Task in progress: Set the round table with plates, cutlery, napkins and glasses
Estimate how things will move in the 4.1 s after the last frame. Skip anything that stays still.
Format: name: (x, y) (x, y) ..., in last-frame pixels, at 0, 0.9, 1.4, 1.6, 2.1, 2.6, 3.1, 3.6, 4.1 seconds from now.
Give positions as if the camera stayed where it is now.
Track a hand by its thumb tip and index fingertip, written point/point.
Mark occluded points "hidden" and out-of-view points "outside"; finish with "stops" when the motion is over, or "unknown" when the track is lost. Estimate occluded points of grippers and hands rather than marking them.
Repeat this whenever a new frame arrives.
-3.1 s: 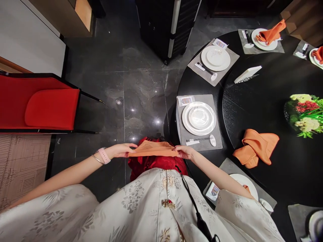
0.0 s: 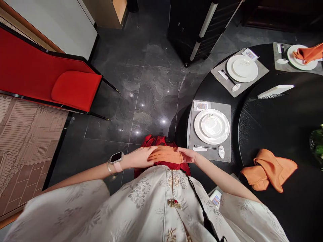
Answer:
orange cloth napkin: (166, 155) (194, 120) (168, 151) (168, 151) (163, 142) (173, 144) (198, 139) (221, 128) (223, 126)
left hand: (153, 162)/(159, 151) (185, 123)/(185, 111) (166, 146)/(171, 140) (167, 145)/(166, 148) (173, 137)/(175, 139) (176, 142)/(179, 146) (207, 138)/(204, 141) (220, 126)/(219, 130) (215, 121)/(226, 122)
right hand: (175, 151)/(173, 153) (189, 131)/(194, 128) (177, 159)/(177, 152) (174, 158)/(174, 153) (167, 140)/(167, 144) (172, 140)/(171, 143) (198, 138)/(194, 137) (230, 132)/(221, 128) (217, 130)/(225, 133)

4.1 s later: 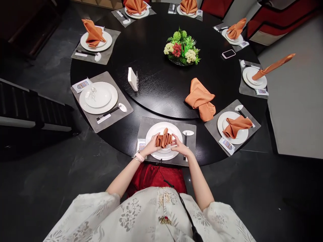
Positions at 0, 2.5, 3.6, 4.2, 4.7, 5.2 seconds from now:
orange cloth napkin: (200, 99) (76, 111) (87, 97) (110, 97) (98, 159) (100, 164)

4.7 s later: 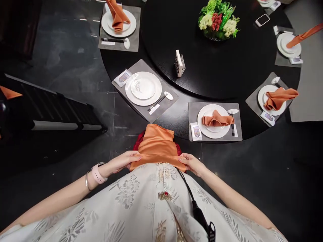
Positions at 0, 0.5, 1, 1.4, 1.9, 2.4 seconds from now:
orange cloth napkin: (157, 148) (160, 152) (161, 146) (161, 154) (162, 148) (164, 157)
left hand: (144, 158)/(140, 160) (141, 156)/(143, 146) (144, 146)/(140, 147) (146, 155)/(146, 146) (143, 151)/(142, 151) (149, 161)/(156, 154)
right hand: (177, 159)/(181, 161) (182, 158)/(179, 147) (183, 151)/(184, 152) (179, 159)/(180, 156) (183, 155)/(183, 153) unknown

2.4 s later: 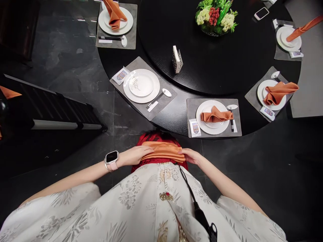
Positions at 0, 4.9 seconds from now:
orange cloth napkin: (162, 152) (178, 115)
left hand: (147, 156)/(155, 150) (167, 111)/(173, 110)

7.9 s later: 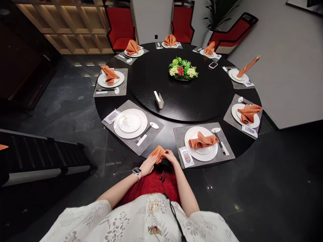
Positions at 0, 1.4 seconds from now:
orange cloth napkin: (158, 154) (126, 116)
left hand: (153, 166)/(160, 158) (120, 116)/(123, 109)
right hand: (164, 152)/(163, 152) (127, 120)/(134, 116)

